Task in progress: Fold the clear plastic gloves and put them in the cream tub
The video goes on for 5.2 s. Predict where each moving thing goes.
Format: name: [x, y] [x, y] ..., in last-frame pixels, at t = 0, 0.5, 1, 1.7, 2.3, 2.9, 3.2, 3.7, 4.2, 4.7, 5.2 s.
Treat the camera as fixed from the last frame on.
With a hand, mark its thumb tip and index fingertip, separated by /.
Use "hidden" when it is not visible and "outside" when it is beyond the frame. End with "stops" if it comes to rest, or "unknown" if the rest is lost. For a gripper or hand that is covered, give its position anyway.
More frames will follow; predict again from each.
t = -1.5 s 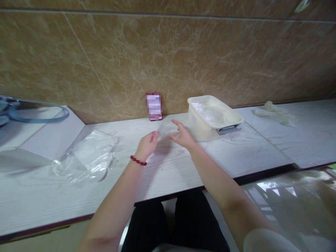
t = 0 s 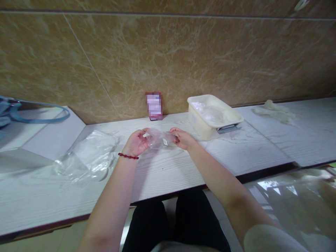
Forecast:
clear plastic glove: [160, 139] [162, 138] [159, 135] [200, 97] [203, 104] [203, 108] [202, 106] [202, 106] hidden hidden hidden
left hand: [147, 132]/[149, 130] [157, 139]/[156, 134] [155, 143]/[155, 129] [193, 100]/[193, 90] [198, 103]/[196, 100] [196, 107]/[192, 103] [193, 99]/[190, 100] [172, 112]/[173, 111] [129, 160]/[133, 154] [46, 181]/[46, 172] unknown
right hand: [170, 134]/[172, 132] [169, 131]/[172, 130] [170, 134]/[171, 128] [214, 95]/[211, 91] [216, 99]/[210, 99] [215, 103]/[209, 104] [219, 99]/[214, 100] [225, 91]/[221, 90] [156, 146]/[151, 147] [154, 151]/[149, 153] [155, 150]/[151, 151]

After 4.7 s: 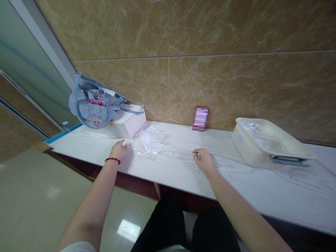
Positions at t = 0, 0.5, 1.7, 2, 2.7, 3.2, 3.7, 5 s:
clear plastic glove: [144, 142] hidden [177, 148] [196, 147] [202, 128] [203, 116] [199, 139] [186, 149]
right hand: [196, 154]/[192, 154] [197, 154]/[193, 153] [189, 140]/[186, 126] [198, 129]/[197, 127] [210, 119]/[210, 115] [218, 109]/[217, 107] [210, 146]/[207, 145] [188, 150]/[186, 146]

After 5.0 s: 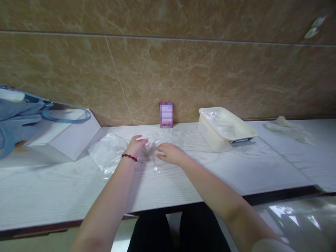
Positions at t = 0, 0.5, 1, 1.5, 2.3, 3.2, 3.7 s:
clear plastic glove: [156, 153] [164, 153] [164, 153] [164, 153] [166, 153] [167, 152] [169, 150]
left hand: [149, 140]/[143, 135] [162, 144]/[156, 135] [156, 154]/[156, 145] [155, 150]/[157, 146] [156, 162]/[156, 146] [154, 166]/[155, 145] [156, 151]/[154, 140]
right hand: [157, 155]/[154, 151] [162, 148]/[159, 135] [164, 146]/[159, 143] [166, 147]/[161, 150] [178, 149]/[168, 150] [177, 143]/[173, 142] [183, 137]/[183, 137]

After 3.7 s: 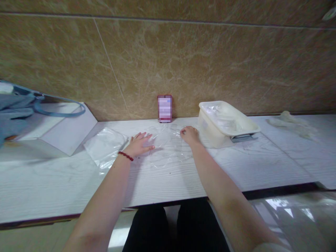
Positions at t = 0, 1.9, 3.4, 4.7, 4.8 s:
clear plastic glove: [167, 146] [176, 143] [170, 141] [168, 148] [168, 149]
left hand: [154, 147]/[151, 136] [168, 137]/[170, 135] [151, 148]/[152, 144] [154, 165]/[156, 165] [154, 166]/[156, 165]
right hand: [182, 132]/[181, 133] [177, 136]/[176, 135] [181, 142]/[178, 136] [182, 159]/[181, 154] [184, 158]/[181, 157]

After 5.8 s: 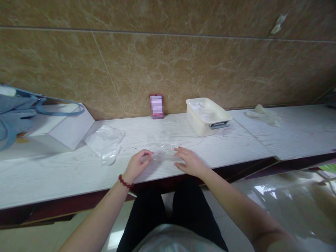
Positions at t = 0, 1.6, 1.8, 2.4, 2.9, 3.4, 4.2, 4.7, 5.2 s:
clear plastic glove: [163, 149] [158, 138] [159, 139] [163, 138] [161, 138] [161, 139] [164, 139] [166, 140] [165, 125]
left hand: [152, 156]/[152, 156] [140, 134]/[140, 130] [141, 134]/[140, 131] [160, 142]/[160, 135] [159, 138]/[161, 132] [158, 145]/[154, 135] [164, 152]/[167, 150] [165, 150]/[166, 140] [158, 121]/[163, 121]
right hand: [177, 164]/[174, 157] [172, 136]/[174, 136] [172, 136]/[173, 136] [173, 136]/[172, 135] [162, 137]/[161, 133] [166, 139]/[169, 132] [174, 150]/[173, 148] [172, 144]/[171, 144] [175, 125]/[174, 121]

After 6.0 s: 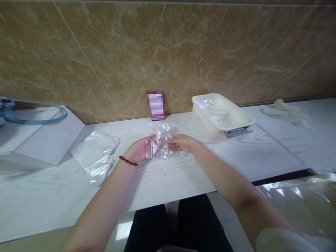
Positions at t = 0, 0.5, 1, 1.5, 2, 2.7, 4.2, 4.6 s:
clear plastic glove: [160, 141] [160, 141] [162, 144] [162, 141] [159, 139] [161, 142] [168, 135] [199, 111]
left hand: [151, 138]/[158, 135] [152, 145]/[156, 136] [148, 140]/[150, 138] [155, 143]/[151, 139] [151, 143]/[149, 133] [157, 146]/[154, 139] [158, 142]/[158, 133] [190, 120]/[188, 109]
right hand: [167, 140]/[168, 140] [171, 139]/[169, 137] [172, 139]/[171, 136] [170, 139]/[169, 131] [168, 146]/[166, 136] [169, 142]/[169, 136] [176, 131]/[177, 132] [212, 104]/[211, 104]

